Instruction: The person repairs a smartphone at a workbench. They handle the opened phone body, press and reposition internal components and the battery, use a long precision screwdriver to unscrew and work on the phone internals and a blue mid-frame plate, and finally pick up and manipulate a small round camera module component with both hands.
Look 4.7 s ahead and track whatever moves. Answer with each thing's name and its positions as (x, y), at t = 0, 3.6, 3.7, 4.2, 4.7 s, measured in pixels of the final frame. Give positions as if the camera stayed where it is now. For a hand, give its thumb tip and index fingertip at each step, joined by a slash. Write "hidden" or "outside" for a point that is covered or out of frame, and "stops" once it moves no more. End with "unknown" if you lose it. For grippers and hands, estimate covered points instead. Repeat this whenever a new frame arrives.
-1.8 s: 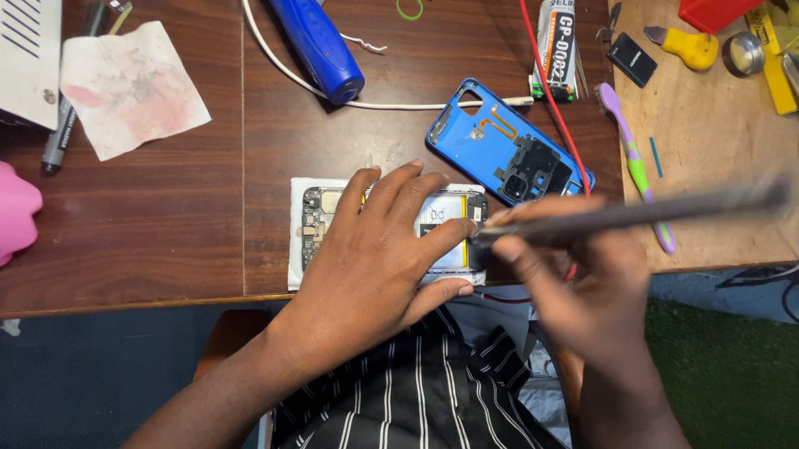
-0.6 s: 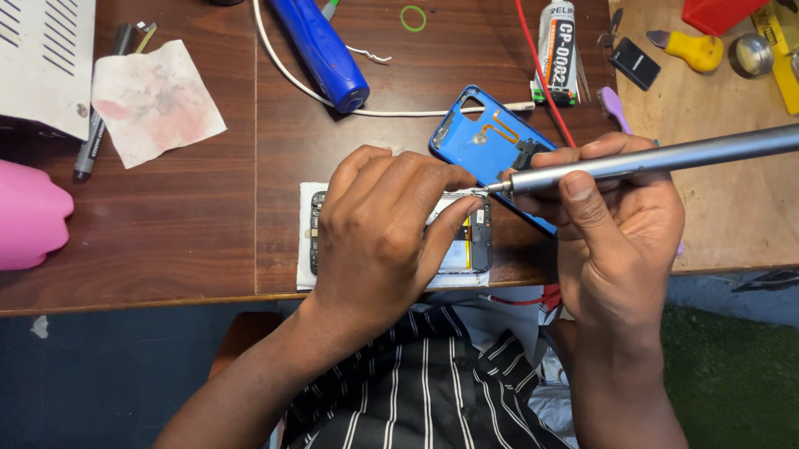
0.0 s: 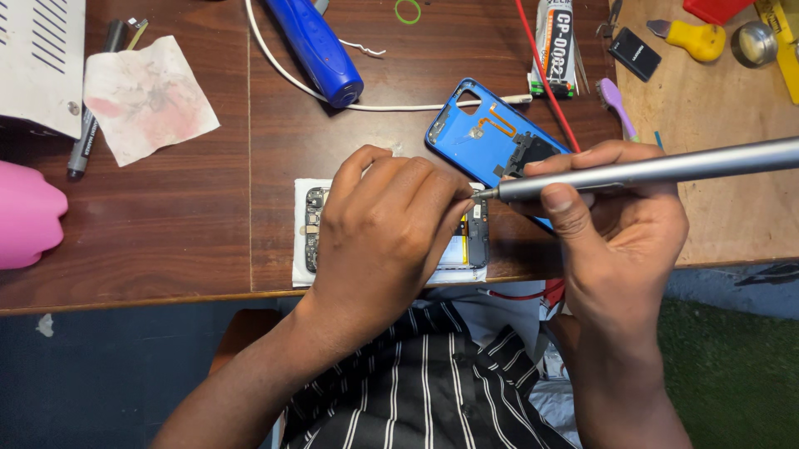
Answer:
silver precision screwdriver: (649, 171) hidden (592, 254) (628, 197) (600, 184)
left hand: (467, 204)/(454, 196) (441, 419)/(423, 313) (436, 400)/(420, 294) (393, 270)/(361, 173) (395, 267)/(359, 159)
right hand: (550, 185)/(580, 168) (517, 214)/(534, 201) (584, 232)/(600, 218) (553, 194)/(591, 174) (528, 188)/(563, 169)

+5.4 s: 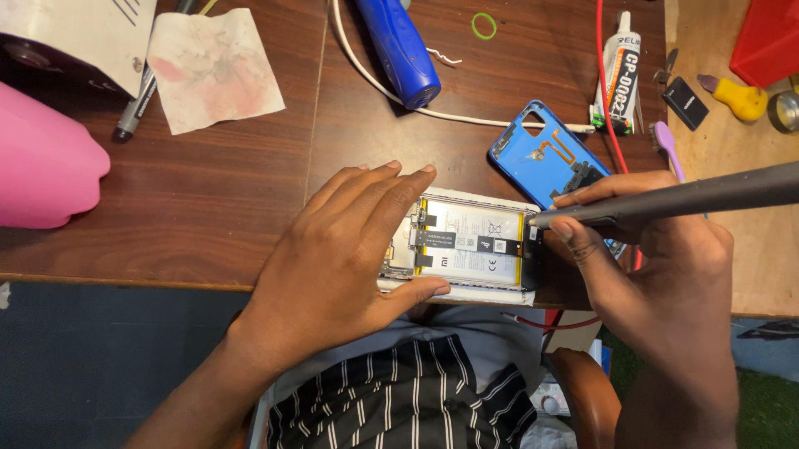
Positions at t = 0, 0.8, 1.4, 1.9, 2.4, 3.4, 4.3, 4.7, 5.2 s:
silver precision screwdriver: (674, 201) (689, 203) (752, 164) (686, 175) (656, 181) stops
opened phone body on white pad: (454, 243) (457, 240) (458, 243) (476, 248) stops
black camera cover plate: (582, 182) (582, 182) (582, 182) (582, 182) (600, 202) (646, 272) (559, 304) (542, 298) (537, 306)
left hand: (446, 286)/(426, 170) (449, 283)/(423, 169) (444, 283)/(422, 177) (550, 226)/(546, 187) (585, 232)/(567, 185) (233, 131)/(274, 201) (544, 269)/(496, 286) (272, 215)/(255, 218) (247, 258)/(245, 250)
right hand: (558, 224)/(582, 197) (560, 224)/(583, 199) (655, 199)/(683, 165) (653, 212)/(688, 184) (675, 209)/(721, 181) (707, 274)/(722, 244) (597, 288)/(593, 252) (590, 279)/(583, 244) (583, 292)/(593, 254)

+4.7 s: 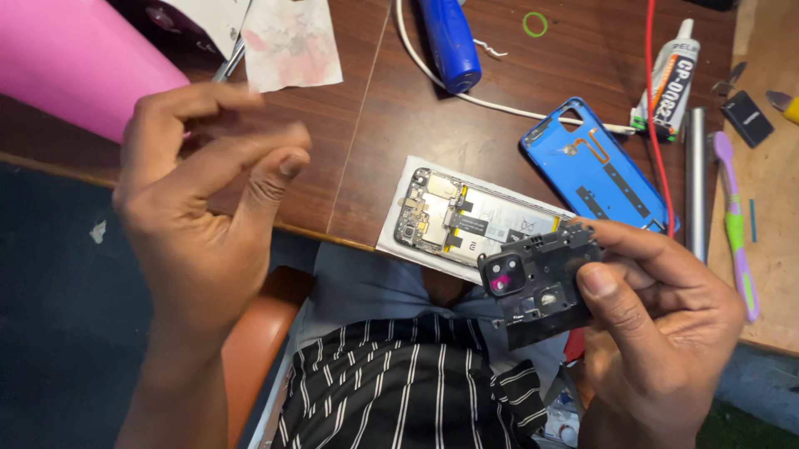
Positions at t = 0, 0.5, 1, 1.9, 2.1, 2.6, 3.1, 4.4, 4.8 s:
black camera cover plate: (543, 282) (535, 286) (528, 296) (517, 326) (517, 327) (507, 343) (516, 329) (446, 216) (432, 201)
left hand: (303, 153)/(291, 158) (281, 193)/(282, 189) (454, 295)/(474, 299) (440, 299)/(462, 337) (444, 298)/(465, 336) (446, 332)/(446, 355) (440, 331)/(433, 334) (404, 277)/(406, 150) (409, 247)/(414, 157)
right hand: (592, 268)/(593, 236) (580, 277)/(598, 244) (579, 282)/(585, 249) (564, 316)/(573, 271) (563, 317)/(571, 272) (542, 314)/(533, 271) (572, 305)/(563, 264) (463, 211)/(464, 175) (446, 195)/(448, 154)

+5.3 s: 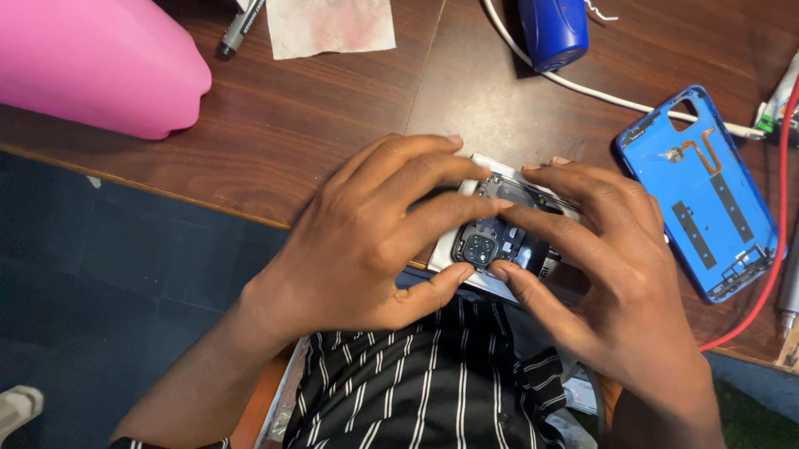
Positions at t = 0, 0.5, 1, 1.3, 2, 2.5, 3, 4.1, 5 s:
silver precision screwdriver: (793, 268) (793, 268) (793, 268) (793, 268) (793, 268) (793, 268) outside outside outside
opened phone body on white pad: (549, 241) (550, 246) (553, 245) (551, 254) (563, 262) (561, 265) (566, 264) (597, 273) (590, 273)
black camera cover plate: (502, 231) (511, 233) (514, 233) (524, 243) (533, 250) (547, 253) (564, 261) (564, 261) hidden
left hand: (468, 272)/(489, 208) (468, 261)/(465, 234) (465, 265)/(457, 238) (463, 268)/(457, 238) (475, 268)/(500, 207) (472, 267)/(498, 214) (451, 302)/(485, 146) (542, 327)/(574, 203) (666, 292)/(670, 268)
right hand: (495, 270)/(506, 207) (499, 256)/(522, 201) (496, 259)/(515, 205) (672, 291)/(679, 271) outside outside outside (792, 270)/outside (781, 315)/outside

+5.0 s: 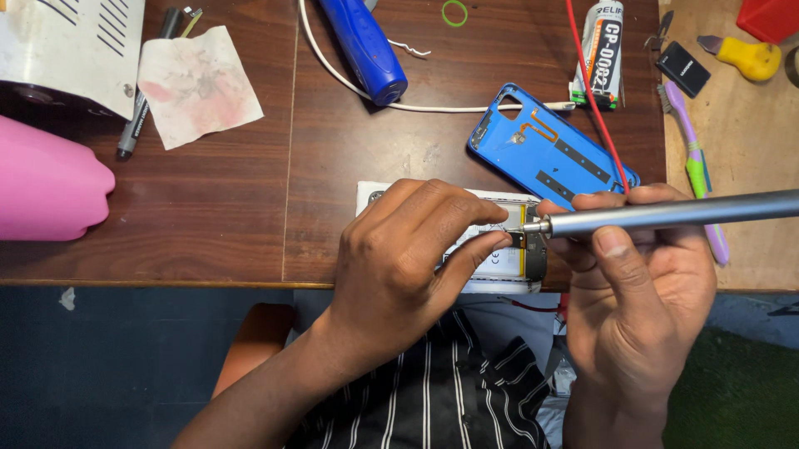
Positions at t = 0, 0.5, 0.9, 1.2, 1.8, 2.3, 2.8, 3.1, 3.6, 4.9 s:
silver precision screwdriver: (668, 213) (662, 219) (647, 218) (645, 209) (642, 195) (645, 189) (590, 157) (569, 150) (497, 135) (472, 136)
opened phone body on white pad: (452, 239) (452, 239) (452, 239) (452, 239) (452, 239) (447, 249) (442, 241) (440, 239) (441, 241) (428, 238)
left hand: (504, 236)/(494, 217) (493, 236)/(481, 230) (482, 231)/(470, 228) (480, 229)/(468, 223) (471, 226)/(457, 222) (434, 271)/(409, 209) (404, 249)/(401, 222) (399, 247)/(398, 223) (413, 269)/(396, 226) (409, 265)/(395, 224)
right hand: (610, 231)/(631, 212) (589, 232)/(629, 204) (584, 224)/(611, 203) (596, 215)/(610, 197) (578, 201)/(596, 185) (540, 199)/(565, 174) (474, 191)/(500, 154) (460, 191)/(481, 154) (434, 200)/(431, 164) (420, 194)/(430, 160)

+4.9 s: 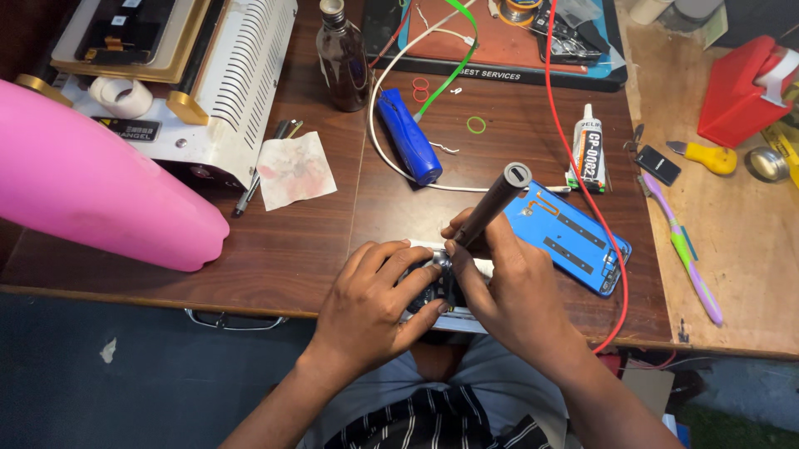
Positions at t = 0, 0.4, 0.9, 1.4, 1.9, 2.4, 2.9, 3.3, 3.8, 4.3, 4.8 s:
silver precision screwdriver: (491, 206) (494, 202) (494, 206) (657, 173) (694, 198) (694, 199) (646, 208) (566, 240) (566, 259) (557, 290) (531, 309)
opened phone body on white pad: (457, 286) (457, 286) (460, 287) (479, 277) (483, 269) (484, 273) (483, 271) stops
blue phone back cover: (563, 237) (563, 237) (563, 237) (563, 237) (562, 219) stops
black camera cover plate: (434, 282) (433, 284) (437, 284) (441, 269) (447, 262) (445, 269) (444, 264) stops
left hand: (441, 308)/(431, 273) (452, 327)/(433, 273) (449, 323)/(434, 271) (449, 304)/(434, 260) (449, 294)/(437, 251) (447, 303)/(437, 257) (451, 284)/(438, 250) (432, 297)/(425, 280) (408, 306)/(417, 282) (394, 291)/(418, 276) (402, 289)/(420, 272)
right hand: (452, 248)/(460, 223) (451, 245)/(461, 223) (456, 250)/(458, 225) (559, 201)/(572, 181) (605, 215)/(624, 196) (607, 212)/(626, 197) (554, 227)/(571, 205) (480, 263)/(495, 238) (471, 280)/(487, 253) (465, 295)/(481, 272) (450, 301)/(457, 282)

